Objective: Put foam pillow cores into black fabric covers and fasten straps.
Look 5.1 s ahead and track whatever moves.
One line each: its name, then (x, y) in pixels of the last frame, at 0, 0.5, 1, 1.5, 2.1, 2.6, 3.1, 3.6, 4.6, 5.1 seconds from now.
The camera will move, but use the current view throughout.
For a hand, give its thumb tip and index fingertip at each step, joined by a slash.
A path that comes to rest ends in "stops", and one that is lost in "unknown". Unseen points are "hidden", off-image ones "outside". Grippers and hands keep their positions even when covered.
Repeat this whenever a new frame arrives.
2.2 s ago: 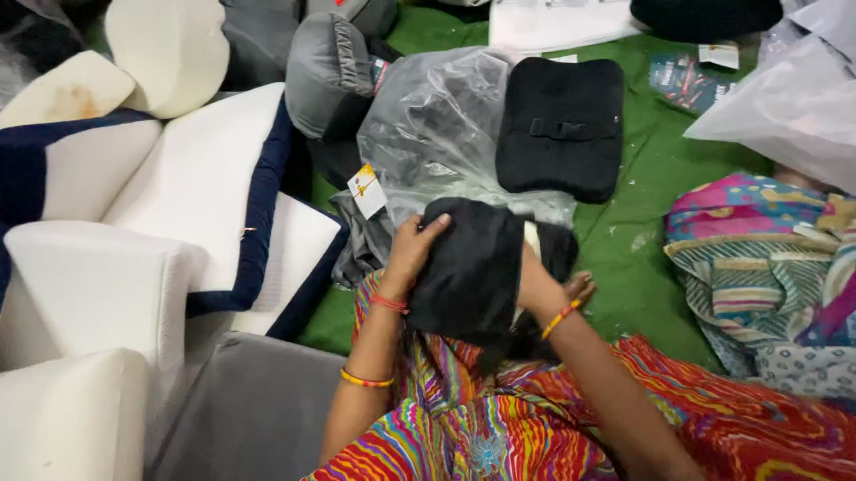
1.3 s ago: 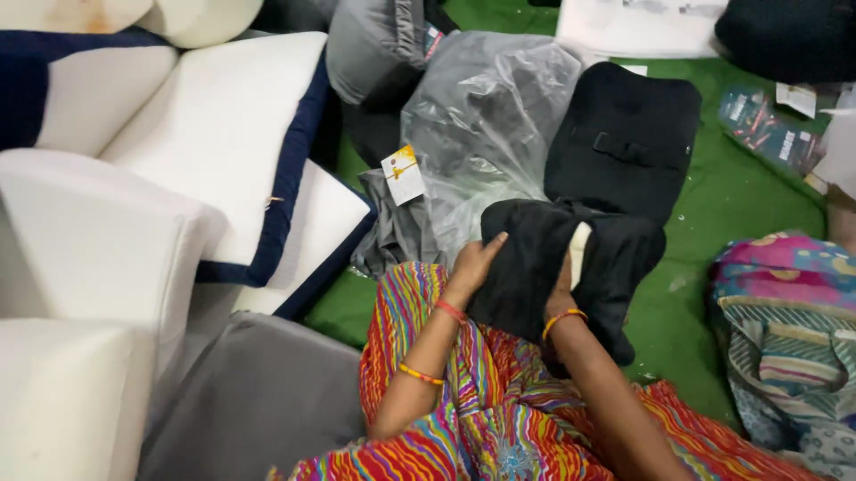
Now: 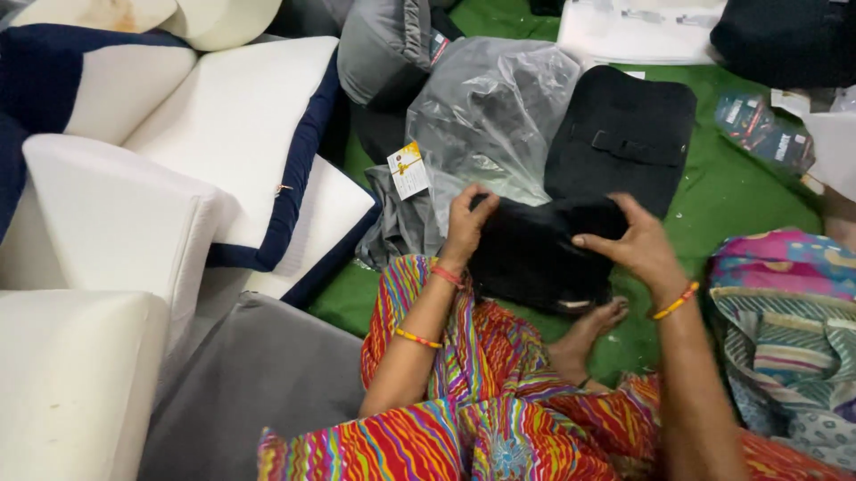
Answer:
black-covered foam pillow with open zipper: (546, 254) (541, 249) (557, 256) (561, 241) (610, 221) (564, 252) (583, 252) (561, 239) (575, 243) (580, 256)
left hand: (496, 197)/(489, 192) (510, 190)/(489, 203) (534, 209)/(526, 194) (526, 202)/(513, 184) (517, 226)/(522, 229) (513, 249)/(491, 251) (488, 242)/(494, 256) (565, 253)/(555, 246) (515, 209)/(516, 208) (512, 211)/(515, 202)
right hand: (584, 233)/(597, 204) (547, 229)/(560, 206) (575, 249)/(574, 213) (570, 208)/(584, 199) (670, 185)/(675, 186) (562, 229)/(589, 195) (610, 231)/(621, 204) (577, 242)/(571, 229) (553, 208)/(550, 198) (585, 218)/(554, 214)

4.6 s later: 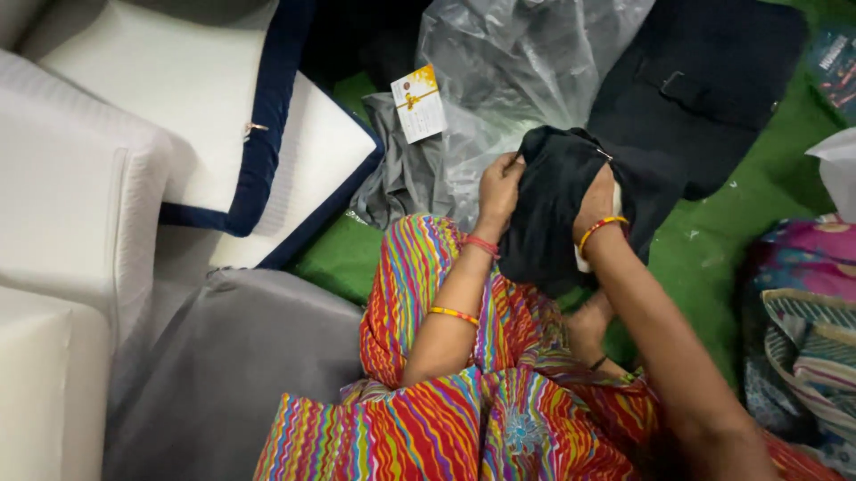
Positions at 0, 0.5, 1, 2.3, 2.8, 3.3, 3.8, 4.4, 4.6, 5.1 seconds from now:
black-covered foam pillow with open zipper: (586, 211) (589, 230) (572, 230) (577, 220) (593, 219) (578, 234) (580, 223) (588, 219) (589, 220) (576, 221)
left hand: (523, 159)/(523, 157) (522, 167)/(526, 155) (509, 162)/(516, 165) (510, 150)/(528, 164) (534, 207)/(535, 175) (527, 183)/(529, 173) (514, 144)/(507, 159) (509, 145)/(539, 141) (560, 194)/(562, 160) (541, 164)/(535, 142)
right hand: (571, 170)/(569, 155) (605, 186)/(569, 174) (611, 200)/(570, 188) (564, 246)/(566, 202) (564, 226)/(580, 186) (554, 215)/(557, 193) (566, 212)/(577, 185) (562, 202)/(582, 173) (558, 201)/(582, 169) (558, 228)/(584, 205)

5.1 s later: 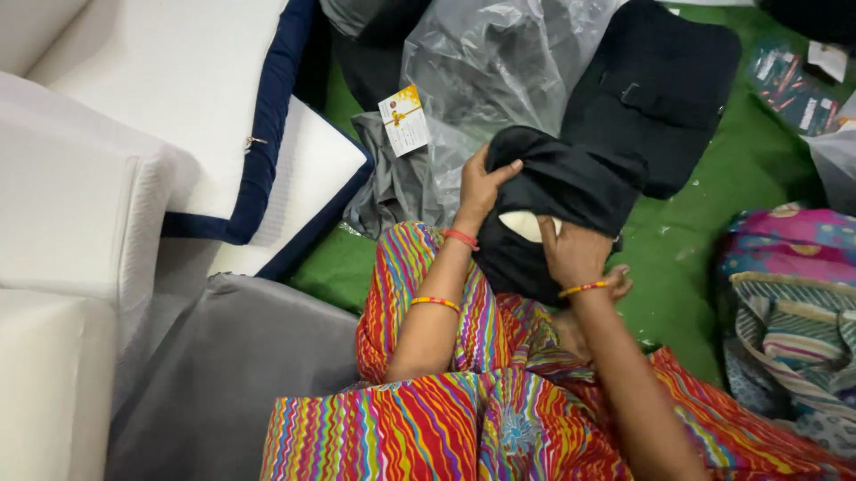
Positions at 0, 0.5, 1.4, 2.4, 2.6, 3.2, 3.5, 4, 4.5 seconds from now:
black-covered foam pillow with open zipper: (555, 211) (560, 212) (536, 214) (567, 184) (569, 187) (552, 198) (562, 198) (533, 186) (531, 182)
left hand: (519, 160)/(512, 142) (519, 118)/(519, 136) (506, 210)/(496, 201) (506, 141)/(493, 137) (563, 118)/(565, 84) (552, 228)/(543, 214) (548, 226)/(548, 215) (567, 145)/(551, 136) (561, 166)/(559, 157)
right hand: (539, 219)/(562, 197) (539, 234)/(567, 221) (497, 252)/(516, 210) (567, 236)/(576, 233) (549, 237)/(558, 223) (558, 212)/(577, 221) (543, 223)/(550, 231) (568, 157)/(584, 165) (597, 153)/(606, 152)

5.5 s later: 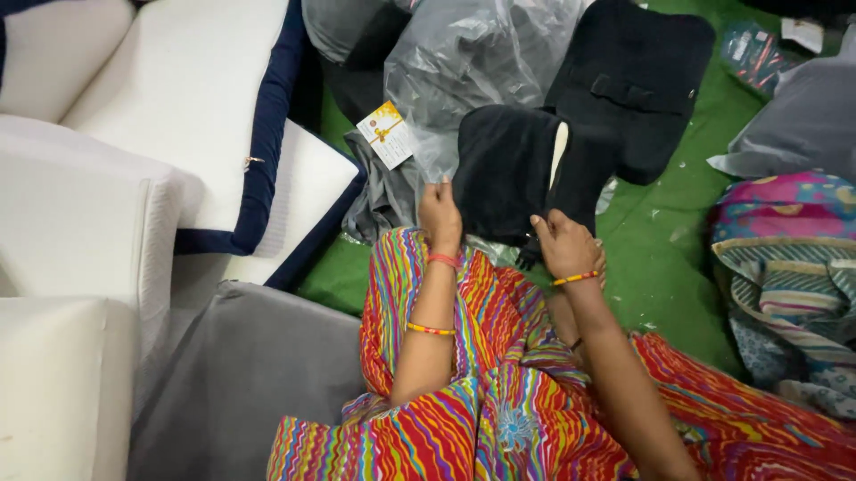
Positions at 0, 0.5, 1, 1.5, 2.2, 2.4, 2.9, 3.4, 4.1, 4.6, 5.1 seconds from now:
black-covered foam pillow with open zipper: (532, 180) (554, 216) (548, 229) (541, 222) (533, 242) (547, 228) (548, 250) (558, 238) (567, 252) (581, 250) (563, 242)
left hand: (446, 176)/(445, 192) (520, 221)/(483, 219) (511, 176)/(486, 204) (497, 121)/(476, 136) (556, 141)/(527, 153) (527, 147)/(500, 150) (506, 134)/(501, 152) (491, 160)/(493, 156) (567, 159)/(521, 176) (539, 146)/(535, 168) (560, 176)/(513, 194)
right hand: (534, 221)/(554, 235) (602, 187)/(637, 168) (546, 212)/(592, 174) (547, 232)/(598, 195) (511, 227)/(570, 179) (561, 212)/(599, 171) (558, 225)/(572, 182) (597, 189)/(606, 160) (590, 196)/(594, 188) (601, 230)/(617, 187) (550, 184)/(555, 171)

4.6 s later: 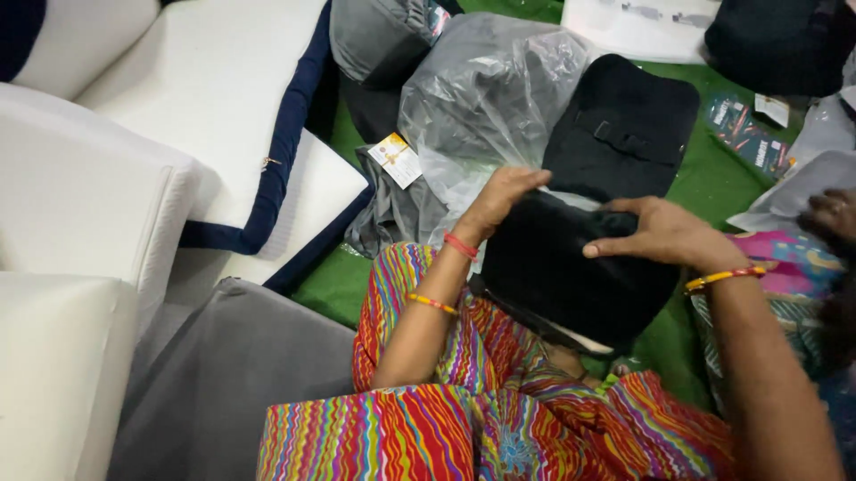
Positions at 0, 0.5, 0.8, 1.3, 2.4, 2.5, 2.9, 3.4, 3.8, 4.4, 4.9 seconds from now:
black-covered foam pillow with open zipper: (575, 271) (558, 263) (562, 261) (568, 263) (584, 275) (575, 277) (567, 274) (557, 238) (539, 223) (540, 235) (540, 232)
left hand: (543, 171)/(537, 191) (560, 200)/(515, 213) (514, 169)/(502, 193) (563, 201)/(537, 202) (542, 187)/(541, 195) (562, 194)/(541, 212) (553, 195)/(515, 208) (631, 120)/(572, 129) (544, 215)/(537, 180) (529, 225)/(515, 193) (536, 234)/(525, 197)
right hand: (595, 254)/(611, 216) (548, 209)/(553, 197) (543, 228)/(555, 182) (528, 200)/(530, 190) (586, 246)/(579, 206) (561, 258)/(560, 210) (550, 227)/(551, 206) (597, 251)/(617, 218) (563, 258)/(580, 261) (530, 233)/(549, 249) (551, 209)/(553, 219)

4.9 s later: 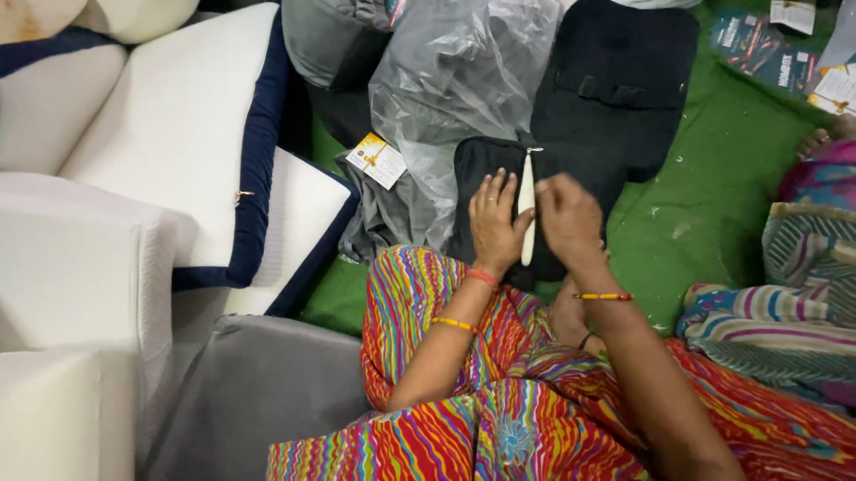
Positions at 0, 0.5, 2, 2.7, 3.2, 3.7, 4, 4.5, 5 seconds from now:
black-covered foam pillow with open zipper: (535, 210) (532, 196) (546, 238) (540, 217) (526, 234) (528, 218) (549, 172) (518, 186) (515, 192)
left hand: (532, 211)/(512, 174) (529, 168)/(525, 164) (529, 174)/(512, 143) (471, 101)/(479, 121) (559, 205)/(520, 181) (496, 169)/(486, 176) (445, 177)/(444, 195) (448, 198)/(438, 210) (446, 201)/(435, 208)
right hand: (542, 184)/(547, 192) (541, 166)/(552, 175) (572, 143)/(574, 157) (591, 234)/(606, 201) (577, 166)/(574, 152) (574, 229)/(586, 147) (635, 135)/(675, 102) (599, 126)/(676, 88) (577, 174)/(601, 163)

